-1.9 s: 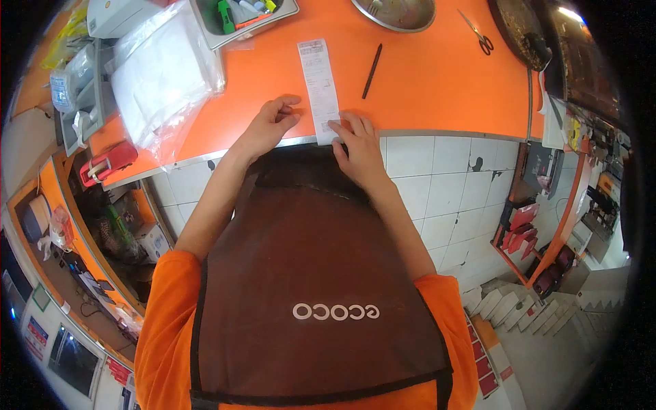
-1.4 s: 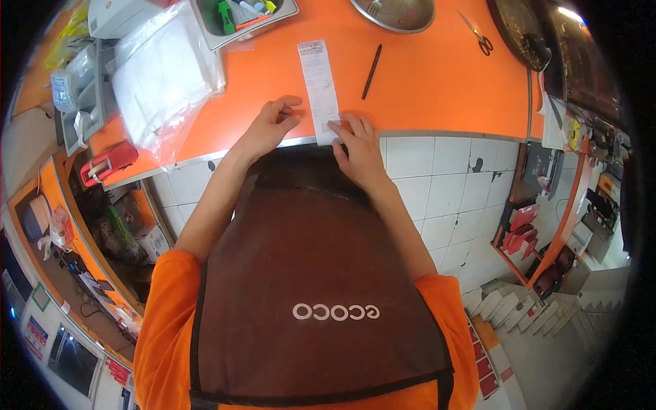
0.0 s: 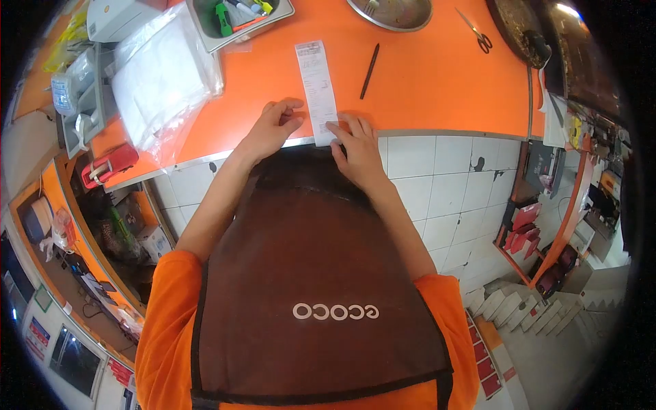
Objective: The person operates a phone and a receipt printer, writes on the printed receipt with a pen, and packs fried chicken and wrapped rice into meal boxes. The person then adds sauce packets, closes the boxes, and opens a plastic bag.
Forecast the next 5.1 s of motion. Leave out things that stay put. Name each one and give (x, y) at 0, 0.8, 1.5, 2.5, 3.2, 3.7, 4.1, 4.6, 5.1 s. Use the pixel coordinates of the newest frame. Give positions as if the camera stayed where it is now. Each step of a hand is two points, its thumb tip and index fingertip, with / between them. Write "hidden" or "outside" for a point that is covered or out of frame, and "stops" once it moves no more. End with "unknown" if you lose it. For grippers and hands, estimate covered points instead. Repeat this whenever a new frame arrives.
white printed receipt: (318, 92) (343, 87) (543, 95) (517, 78) stops
left hand: (297, 119)/(298, 106) (338, 104)/(338, 69) (543, 108)/(548, 84) (580, 112)/(586, 107) unknown
right hand: (337, 145)/(331, 126) (360, 150)/(355, 130) (477, 230)/(479, 225) (597, 153)/(595, 151) unknown

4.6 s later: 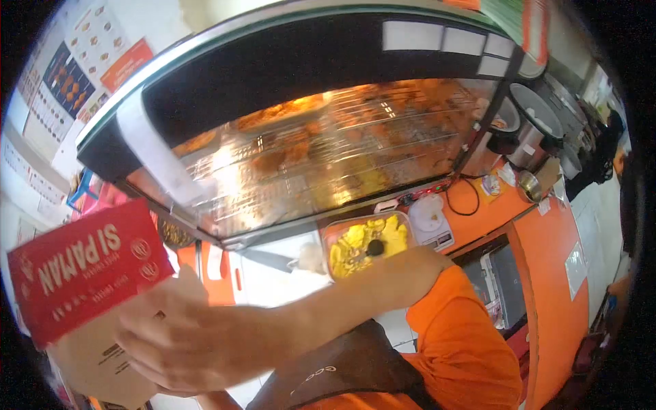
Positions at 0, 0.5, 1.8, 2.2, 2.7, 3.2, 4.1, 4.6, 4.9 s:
red cardboard meal box: (97, 297) (155, 308) (147, 286) (153, 285) stops
red cardboard meal box: hidden (116, 319) (123, 286) stops
left hand: (163, 352)/(140, 344) (142, 354)/(150, 334) (109, 286)/(105, 281) (214, 374)/(212, 372) (252, 334)/(251, 331) (279, 288)/(276, 286) (328, 276)/(327, 273) (349, 277)/(347, 272) (333, 274)/(329, 271)
right hand: (173, 375)/(132, 350) (147, 343)/(142, 339) (134, 308)/(131, 296) (319, 348)/(329, 349) (427, 292)/(430, 294) (403, 213)/(403, 213) (333, 260)/(329, 253) (361, 241)/(336, 238) (344, 257)/(337, 248)

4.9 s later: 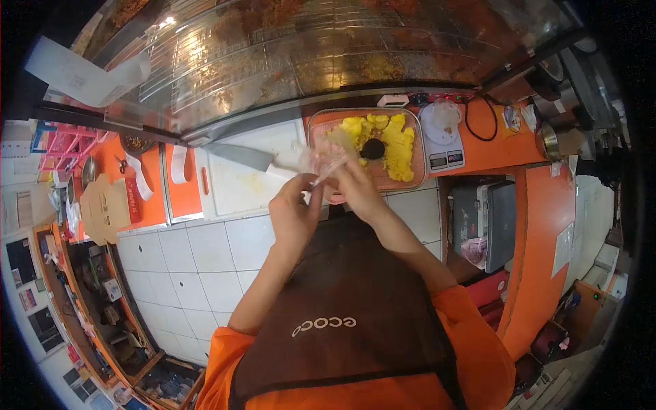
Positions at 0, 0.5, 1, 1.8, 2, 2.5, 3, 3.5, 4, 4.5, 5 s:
sliding glass warmer door: (390, 43) (390, 43) (390, 43) (390, 43) (390, 43) (390, 43) (396, 41) (285, 49) stops
round fried chicken piece: hidden hidden hidden hidden hidden hidden hidden hidden hidden outside (479, 61)
left hand: (319, 184)/(315, 179) (309, 180)/(308, 177) (323, 187)/(326, 183) (371, 215)/(376, 212) (359, 211)/(360, 199) (265, 262)/(264, 253) (230, 303)/(228, 298) (239, 313)/(237, 309) (257, 322)/(255, 319) (273, 298)/(271, 295) (283, 273)/(282, 270)
right hand: (337, 160)/(327, 146) (315, 180)/(314, 164) (303, 194)/(300, 175) (380, 121)/(354, 101) (430, 88)/(437, 78) (506, 54)/(522, 62) (488, 48)/(503, 52) (469, 24)/(484, 21) (494, 1)/outside (511, 15)/(505, 3) (513, 72)/(500, 49)

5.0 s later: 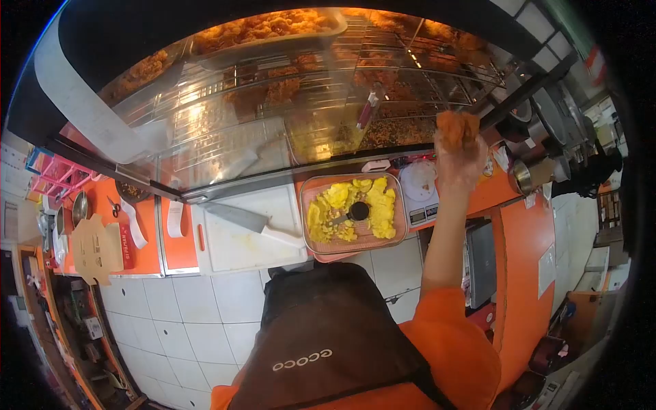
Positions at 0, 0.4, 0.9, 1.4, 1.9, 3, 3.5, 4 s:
red cardboard meal box: (112, 247) (112, 247) (112, 247) (112, 247) (110, 248) (117, 255) (115, 261) (116, 261)
round fried chicken piece: (452, 130) (343, 221) (141, 249) (99, 265) (98, 250) (91, 250) stops
fried chicken drumstick: (466, 125) (351, 200) (149, 229) (103, 252) (101, 239) (75, 213) (82, 243) (101, 236)
left hand: (273, 326)/(272, 323) (263, 334)/(262, 332) (172, 313)/(166, 310) (116, 280)/(101, 281) (111, 273)/(98, 269) (106, 273)/(105, 268) stops
right hand: (482, 135)/(471, 114) (372, 202)/(346, 188) (145, 225)/(144, 226) (101, 250)/(100, 249) (99, 247)/(102, 235) (74, 218)/(70, 200) (85, 245)/(79, 242) (97, 229)/(99, 230)

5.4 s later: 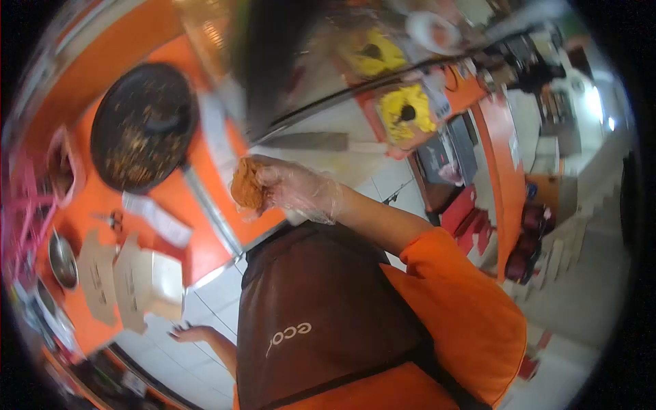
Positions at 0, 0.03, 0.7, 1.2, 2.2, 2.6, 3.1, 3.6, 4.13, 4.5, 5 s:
round fried chicken piece: (247, 184) (268, 177) (447, 128) (448, 123) (455, 73) (451, 71) (448, 81) (452, 82) (443, 78) (466, 78) (195, 272)
left hand: (171, 332)/(166, 332) (179, 328)/(176, 329) (292, 244)/(280, 241) (307, 249)/(291, 246) unknown
right hand: (259, 174)/(237, 169) (282, 167)/(258, 160) (445, 132)/(444, 114) (449, 127)/(446, 109) (451, 74)/(454, 64) (449, 73)/(450, 64) (448, 84)/(446, 70) (463, 70)/(464, 58) (445, 80)/(444, 71) (472, 79)/(467, 72) (205, 274)/(188, 267)

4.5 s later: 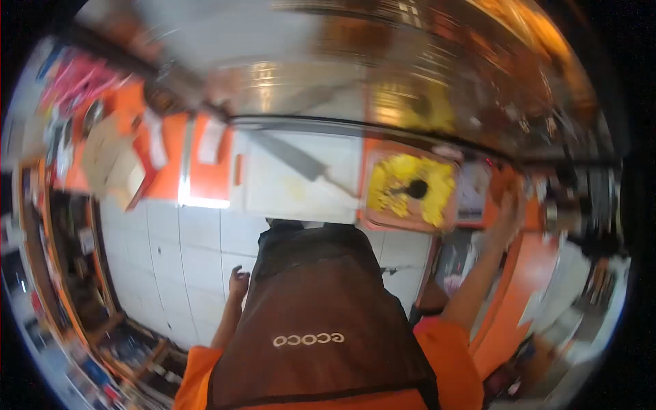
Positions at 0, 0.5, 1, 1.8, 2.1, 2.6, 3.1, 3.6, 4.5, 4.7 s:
round fried chicken piece: (502, 184) (131, 184) (136, 171) (142, 167) (142, 167) hidden hidden hidden hidden hidden
white wrapped rice ball: hidden hidden hidden hidden hidden hidden hidden hidden (596, 198) (588, 215)
left hand: (248, 274)/(240, 266) (208, 277)/(203, 274) (209, 278)/(206, 275) (199, 252)/(198, 248) (218, 252)/(216, 246) (315, 256)/(300, 256) (505, 247)/(499, 241) (555, 241)/(554, 235) (600, 203)/(593, 186) (590, 227)/(590, 206)
right hand: (508, 191)/(511, 180) (130, 188)/(127, 177) (138, 179)/(131, 168) (208, 185)/(206, 175) (281, 213)/(279, 202) (441, 293)/(445, 289) (529, 279)/(532, 276) (602, 206)/(603, 202) (583, 164)/(582, 147) (575, 159)/(576, 144)

